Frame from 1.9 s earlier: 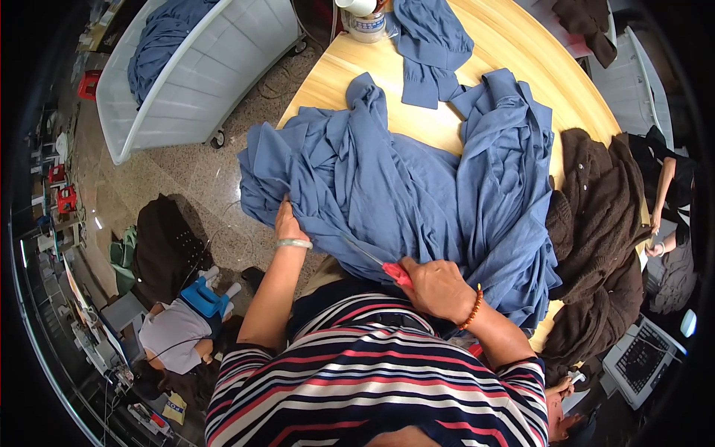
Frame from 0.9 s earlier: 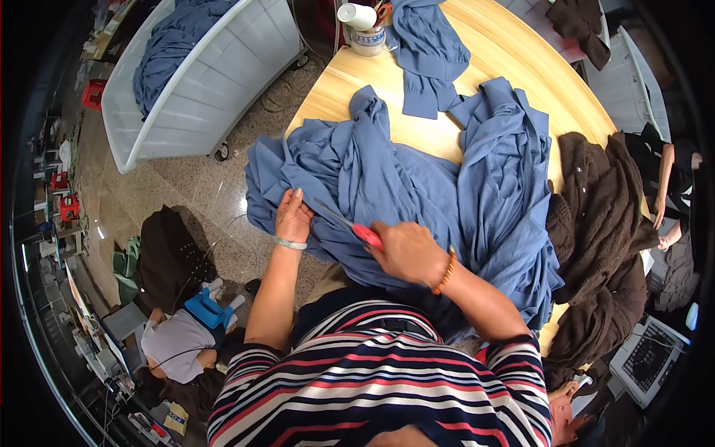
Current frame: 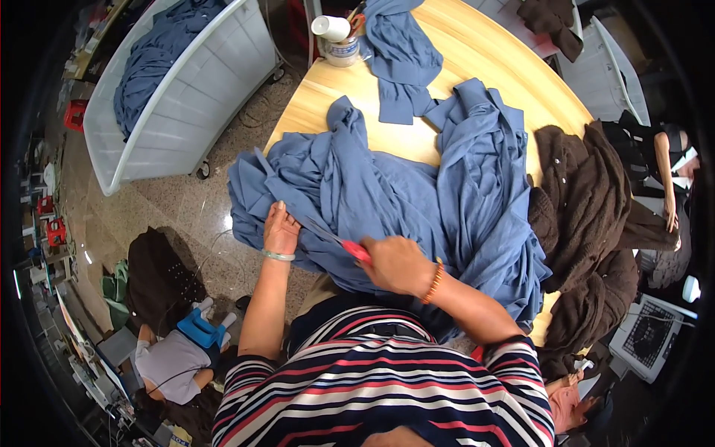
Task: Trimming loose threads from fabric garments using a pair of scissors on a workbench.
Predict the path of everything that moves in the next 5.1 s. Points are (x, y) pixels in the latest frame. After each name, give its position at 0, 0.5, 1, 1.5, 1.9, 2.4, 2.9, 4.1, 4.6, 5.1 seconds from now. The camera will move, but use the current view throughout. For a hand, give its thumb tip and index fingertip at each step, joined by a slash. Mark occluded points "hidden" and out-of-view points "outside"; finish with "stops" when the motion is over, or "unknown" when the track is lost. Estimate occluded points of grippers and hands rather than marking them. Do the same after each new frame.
red air blow gun with metal nozzle: (353, 249) (392, 273) (439, 245) (479, 217) (450, 233) (382, 193) (409, 232) (377, 298) (392, 271) (363, 246)
blue collared shirt: (349, 212) (349, 217) (462, 152) (451, 189) stops
blue collared shirt: hidden hidden hidden (344, 179) (332, 195) (340, 196) (337, 208) (337, 216) (341, 199) (332, 202)
left hand: (280, 204)/(283, 203) (266, 207)/(262, 206) (525, 227)/(535, 195) (321, 150)/(319, 149) (285, 207)/(275, 195) (298, 207)/(299, 195) (327, 235)/(325, 230) (315, 252)/(302, 258) (334, 210)/(313, 198) (306, 209)/(306, 209)
right hand: (360, 263)/(368, 248) (396, 285)/(399, 269) (390, 289)/(378, 263) (473, 231)/(479, 205) (447, 246)/(450, 215) (393, 211)/(394, 191) (410, 246)/(407, 219) (388, 305)/(390, 289) (393, 284)/(394, 263) (368, 257)/(377, 244)

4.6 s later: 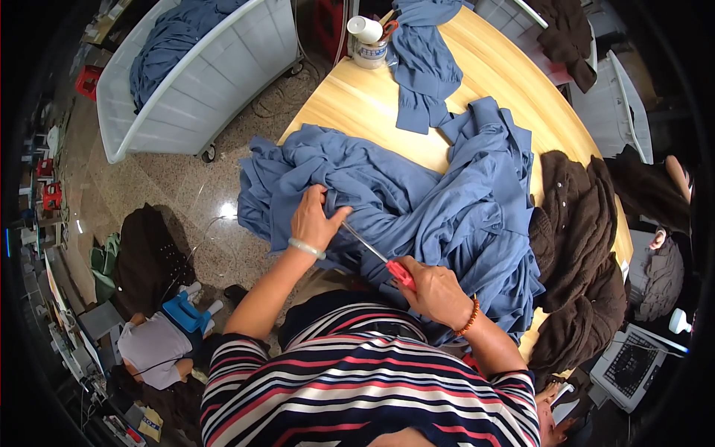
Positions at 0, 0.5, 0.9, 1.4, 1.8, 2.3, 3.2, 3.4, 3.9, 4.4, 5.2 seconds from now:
red air blow gun with metal nozzle: (397, 270) (371, 243) (381, 256) (368, 239) (392, 263) (353, 273) (452, 184) (407, 165) (430, 225) (423, 211) (426, 200)
blue collared shirt: (352, 196) (344, 197) (341, 194) (339, 194) (339, 199) (370, 200) (482, 160) (482, 160) (482, 160) hidden hidden
blue collared shirt: hidden hidden hidden hidden hidden hidden (341, 184) (339, 177) (345, 199) (363, 195) (371, 158)
left hand: (342, 206)/(323, 191) (315, 201)/(315, 201) (317, 203)/(316, 206) (314, 201)/(316, 199) (324, 241)/(315, 233) (338, 199)/(334, 187) (304, 170)/(296, 154) (307, 144)/(304, 130) (276, 235)/(278, 218) (293, 229)/(294, 209) (288, 135)/(299, 126)
right hand: (396, 284)/(399, 263) (375, 254)/(384, 242) (381, 268)/(390, 252) (373, 253)/(384, 240) (393, 275)/(397, 259) (365, 282)/(366, 270) (445, 197)/(449, 172) (405, 182)/(411, 157) (440, 234)/(428, 210) (430, 227)/(423, 201) (424, 223)/(426, 190)

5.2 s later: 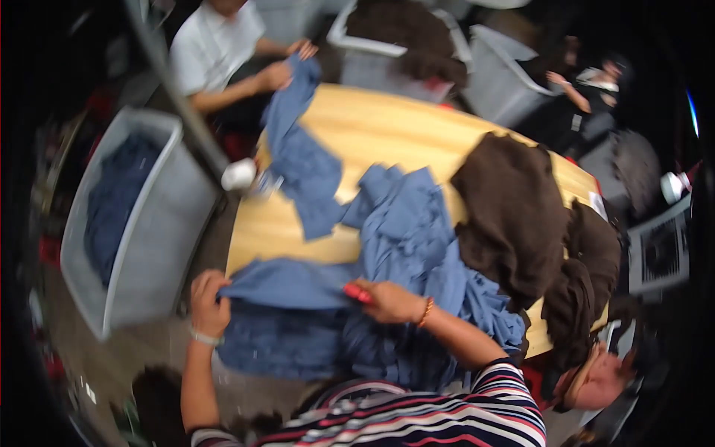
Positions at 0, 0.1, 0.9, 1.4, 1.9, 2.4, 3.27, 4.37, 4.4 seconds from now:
red air blow gun with metal nozzle: (355, 292) (362, 294) (321, 262) (386, 278) (430, 286) (422, 282) (449, 312) (437, 350) (435, 349)
blue collared shirt: (290, 285) (298, 292) (304, 321) (353, 324) (383, 319) (378, 322) (374, 320) (369, 328) (369, 328)
left hand: (221, 294)/(225, 284) (237, 327)/(243, 321) (294, 378)/(294, 370) (342, 391)/(342, 383) (400, 374)/(390, 362) (377, 347)/(370, 342) (387, 332)/(390, 331) (378, 333)/(381, 333) (378, 333)/(381, 333)
right hand: (363, 311)/(351, 284) (369, 315)/(356, 288) (327, 274)/(324, 259) (392, 292)/(377, 273) (433, 300)/(420, 283) (427, 296)/(415, 279) (441, 328)/(438, 305) (447, 362)/(449, 346) (443, 359)/(445, 344)

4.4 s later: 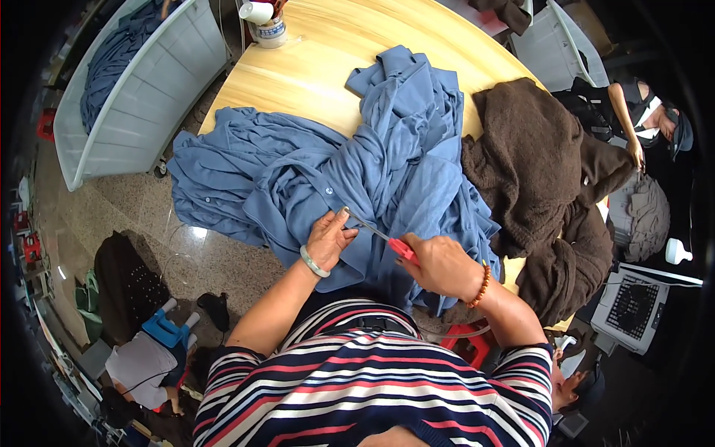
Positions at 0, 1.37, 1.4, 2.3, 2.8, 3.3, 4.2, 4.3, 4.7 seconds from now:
red air blow gun with metal nozzle: (400, 248) (377, 222) (379, 221) (332, 225) (360, 232) (351, 260) (405, 115) (381, 124) (365, 143)
blue collared shirt: (335, 207) (327, 199) (325, 200) (317, 191) (321, 200) (332, 135) stops
blue collared shirt: hidden hidden hidden hidden hidden hidden (267, 169) (266, 171) (247, 145)
left hand: (343, 213)/(346, 214) (292, 182)/(294, 175) (291, 185)/(292, 173) (314, 205)/(315, 190) (316, 214)/(321, 191) (324, 118)/(355, 98) (236, 144)/(226, 131) (220, 139)/(213, 132) (211, 136)/(210, 132)
right hand: (405, 263)/(413, 247) (375, 237)/(368, 210) (377, 236)/(370, 209) (338, 240)/(332, 216) (364, 245)/(356, 220) (369, 263)/(346, 248) (399, 126)/(398, 106) (378, 136)/(376, 112) (363, 154)/(358, 132)

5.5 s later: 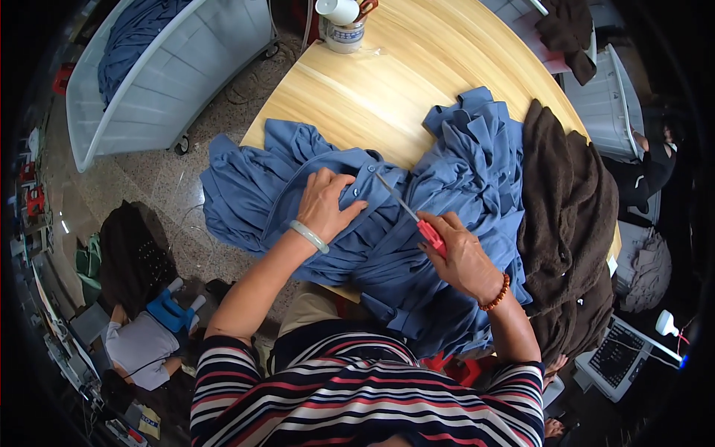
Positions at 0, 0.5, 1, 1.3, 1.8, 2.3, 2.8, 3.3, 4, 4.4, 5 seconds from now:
red air blow gun with metal nozzle: (429, 232) (414, 278) (442, 251) (436, 274) (441, 271) (437, 276) (426, 249) (424, 260) (376, 239) (466, 168) (363, 180)
blue collared shirt: (341, 212) (340, 205) (346, 205) (346, 202) (350, 206) (350, 202) (347, 206) (346, 203) (365, 177) (426, 157) (426, 157)
left hand: (360, 204)/(351, 180) (348, 204)/(349, 207) (380, 179)/(375, 175) (370, 209)/(371, 207) (392, 198)/(372, 185) (356, 196)/(359, 191) (358, 200)/(361, 189) (358, 199)/(362, 188) (422, 105)/(425, 103) (338, 190)/(335, 156) (295, 139)/(281, 103)
right hand: (428, 246)/(427, 213) (417, 290)/(417, 265) (439, 265)/(442, 240) (432, 289)/(432, 266) (437, 285)/(439, 262) (438, 289)/(437, 266) (428, 259)/(433, 248) (426, 271)/(427, 255) (392, 251)/(378, 229) (451, 171)/(458, 178) (356, 200)/(351, 179)

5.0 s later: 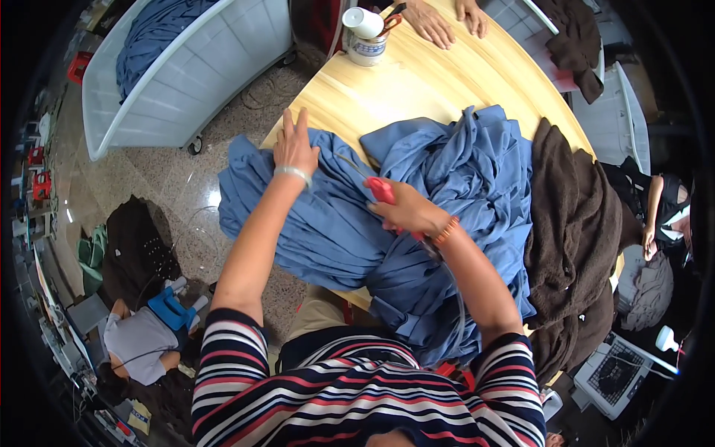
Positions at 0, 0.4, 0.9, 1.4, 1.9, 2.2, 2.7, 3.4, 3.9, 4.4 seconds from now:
red air blow gun with metal nozzle: (380, 190) (432, 172) (426, 171) (437, 193) (476, 256) (473, 242) (491, 253) (473, 297) (502, 250) (457, 292)
blue collared shirt: (324, 196) (360, 178) (350, 219) (358, 217) (406, 266) (409, 264) (427, 256) (430, 253) (432, 250) (422, 249)
left hand: (315, 147)/(303, 110) (302, 142)/(311, 133) (333, 248)/(326, 228) (328, 205)/(321, 193) (441, 330)/(441, 323) (438, 337)/(441, 327) (428, 265)/(434, 249) (442, 286)/(453, 277) (441, 286)/(449, 278) (447, 244)/(445, 260)
right hand: (372, 209)/(368, 189) (418, 179)/(423, 182) (413, 182)/(413, 167) (426, 208)/(427, 182) (461, 273)/(474, 237) (464, 259)/(473, 228) (483, 265)/(486, 236) (471, 306)/(472, 285) (490, 265)/(500, 237) (463, 300)/(458, 274)

